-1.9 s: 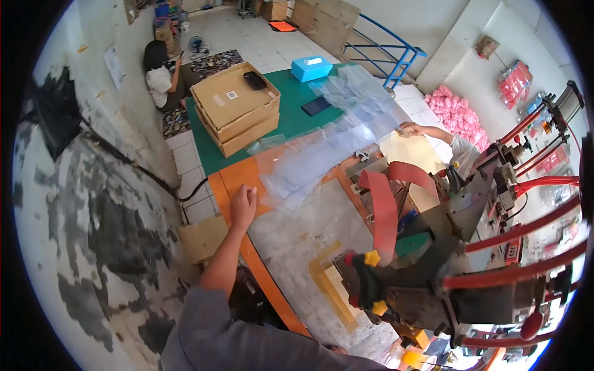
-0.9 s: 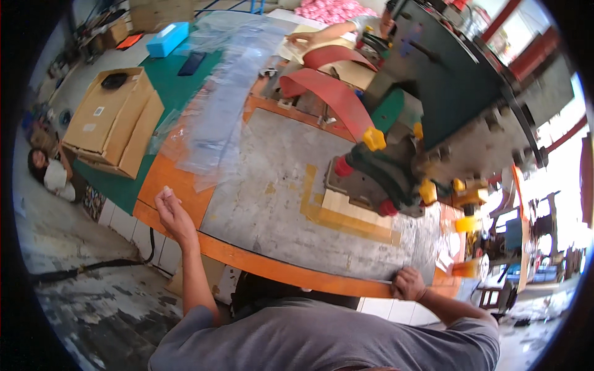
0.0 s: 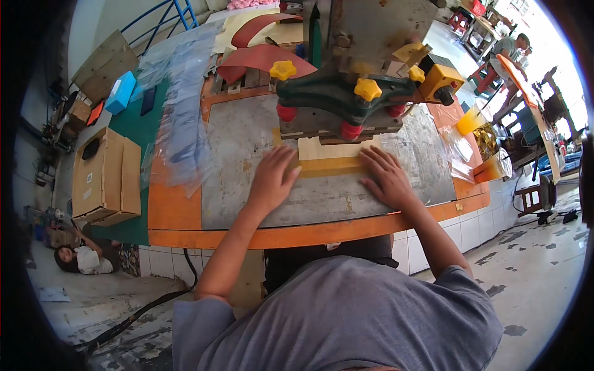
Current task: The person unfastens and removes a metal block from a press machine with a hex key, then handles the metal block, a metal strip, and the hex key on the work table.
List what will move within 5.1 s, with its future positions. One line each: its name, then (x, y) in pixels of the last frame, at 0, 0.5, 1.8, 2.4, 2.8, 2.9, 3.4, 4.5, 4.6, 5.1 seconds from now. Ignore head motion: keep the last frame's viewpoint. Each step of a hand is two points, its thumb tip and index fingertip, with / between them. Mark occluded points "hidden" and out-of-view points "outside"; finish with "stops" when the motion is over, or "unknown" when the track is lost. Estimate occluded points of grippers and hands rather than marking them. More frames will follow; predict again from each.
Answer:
black hex key: hidden hidden hidden hidden hidden hidden (403, 156) (371, 140) (375, 138) (369, 140)
left hand: (296, 169)/(292, 150) (299, 169)/(293, 147) (272, 152)/(268, 140) (301, 146)/(294, 138) (303, 144)/(296, 135) (301, 146)/(294, 137) (318, 155)/(307, 132) (330, 146)/(311, 132) stops
right hand: (366, 177)/(367, 154) (363, 171)/(366, 143) (395, 138)/(394, 126) (403, 97)/(402, 93) (410, 95)/(410, 92) (411, 94)/(413, 91) (413, 147)/(409, 152) (376, 146)/(374, 140) (377, 143)/(376, 138) (370, 146)/(371, 144)

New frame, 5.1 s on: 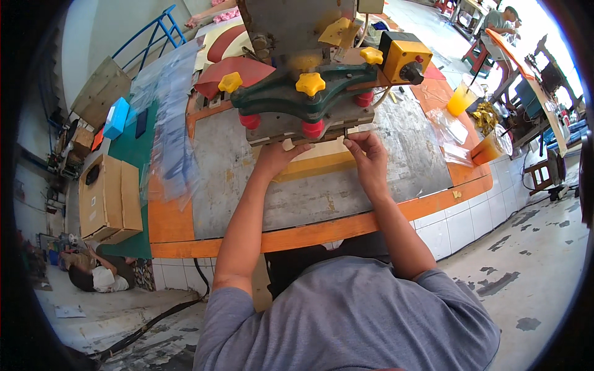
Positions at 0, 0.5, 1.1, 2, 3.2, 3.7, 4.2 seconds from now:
black hex key: (346, 135) (346, 133) (346, 134) (332, 136) (295, 145) stops
left hand: (312, 147)/(293, 135) (311, 147)/(292, 134) (310, 148)/(292, 135) (309, 145)/(294, 131) (296, 146)/(285, 128) (287, 147)/(290, 138) (293, 142)/(288, 133)
right hand: (347, 141)/(349, 139) (350, 141)/(348, 136) (348, 143)/(345, 141) (334, 142)/(336, 144) (298, 155)/(297, 149) (295, 152)/(296, 149) (294, 148)/(293, 148)

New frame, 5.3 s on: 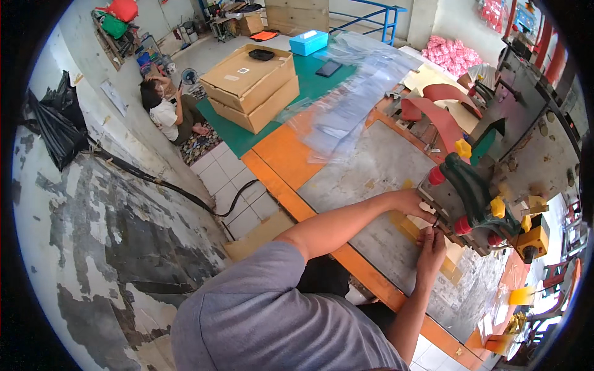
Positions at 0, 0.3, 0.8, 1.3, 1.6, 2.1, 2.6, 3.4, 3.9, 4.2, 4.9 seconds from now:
right hand: (432, 227)/(425, 231) (432, 229)/(426, 234) (446, 234)/(438, 233) (454, 232)/(451, 226) (448, 227)/(442, 222) (448, 224)/(443, 221) (438, 230)/(430, 229) (430, 233)/(418, 243) (434, 224)/(422, 231) (431, 223)/(421, 224) (415, 230)/(422, 224)

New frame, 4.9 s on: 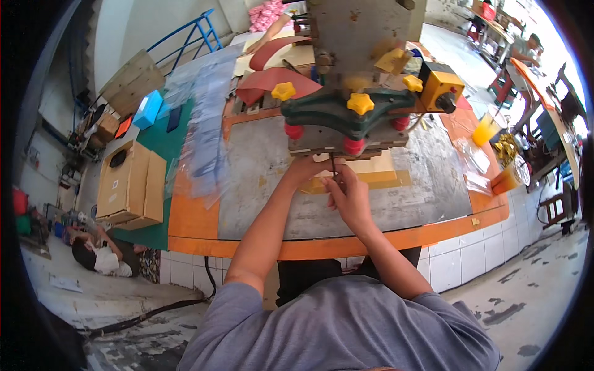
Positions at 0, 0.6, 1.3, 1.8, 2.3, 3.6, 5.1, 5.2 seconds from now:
black hex key: (333, 165) (329, 164) (329, 166) (364, 160) (366, 157) (366, 155) (380, 154) (379, 153)
left hand: (334, 162)/(334, 153) (329, 164)/(327, 153) (336, 161)/(330, 150) (339, 160)/(333, 151) (337, 162)/(326, 149) (332, 161)/(326, 144) (331, 162)/(321, 147) (330, 162)/(320, 148)
right hand: (325, 181)/(327, 170) (336, 166)/(325, 166) (331, 176)/(331, 181) (362, 165)/(358, 170) (370, 161)/(360, 166) (364, 158)/(358, 166) (379, 159)/(385, 165) (377, 161)/(382, 169)

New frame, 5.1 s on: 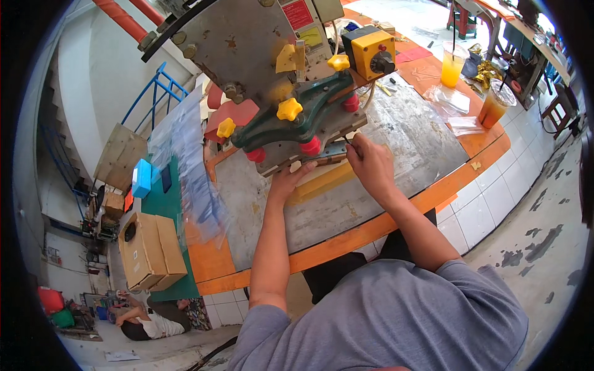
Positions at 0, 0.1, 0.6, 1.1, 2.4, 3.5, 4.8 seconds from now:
black hex key: (348, 141) (347, 140) (371, 151) hidden hidden (369, 159) (369, 159)
blue and brass metal block: (325, 155) (326, 155) (328, 160) (332, 168) (347, 169) (353, 175) (338, 188)
left hand: (311, 165)/(300, 154) (310, 166)/(300, 156) (320, 180)/(309, 159) (322, 181)/(319, 160) (314, 162)/(340, 181) (321, 174)/(331, 185) (305, 194)/(331, 188)
right hand: (350, 145)/(359, 149) (349, 148)/(357, 154) (376, 153)/(382, 152) (356, 161)/(359, 150) (377, 144)/(384, 169) (386, 146)/(392, 164) (524, 331)/(508, 334)

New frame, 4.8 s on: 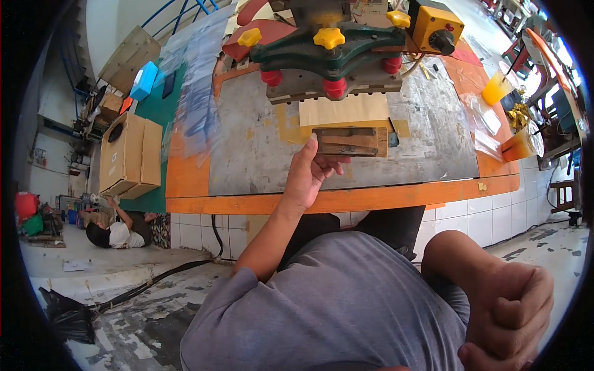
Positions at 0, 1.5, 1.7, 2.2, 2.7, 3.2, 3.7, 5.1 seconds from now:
blue and brass metal block: (350, 142) (351, 145) (354, 144) (356, 144) (363, 144) (361, 154) (350, 170) (348, 167)
left hand: (309, 137)/(338, 140) (304, 144)/(333, 142) (303, 142)/(339, 143) (330, 164)/(324, 124) (335, 168)/(330, 125) (332, 174)/(329, 139) (329, 183)/(328, 152) (327, 186)/(320, 147)
right hand: outside (396, 141)/(388, 139) (399, 143)/(393, 137) (386, 164)/(407, 114) (391, 160)/(409, 134) (388, 169)/(409, 147) (372, 176)/(378, 152) (372, 180)/(375, 150)

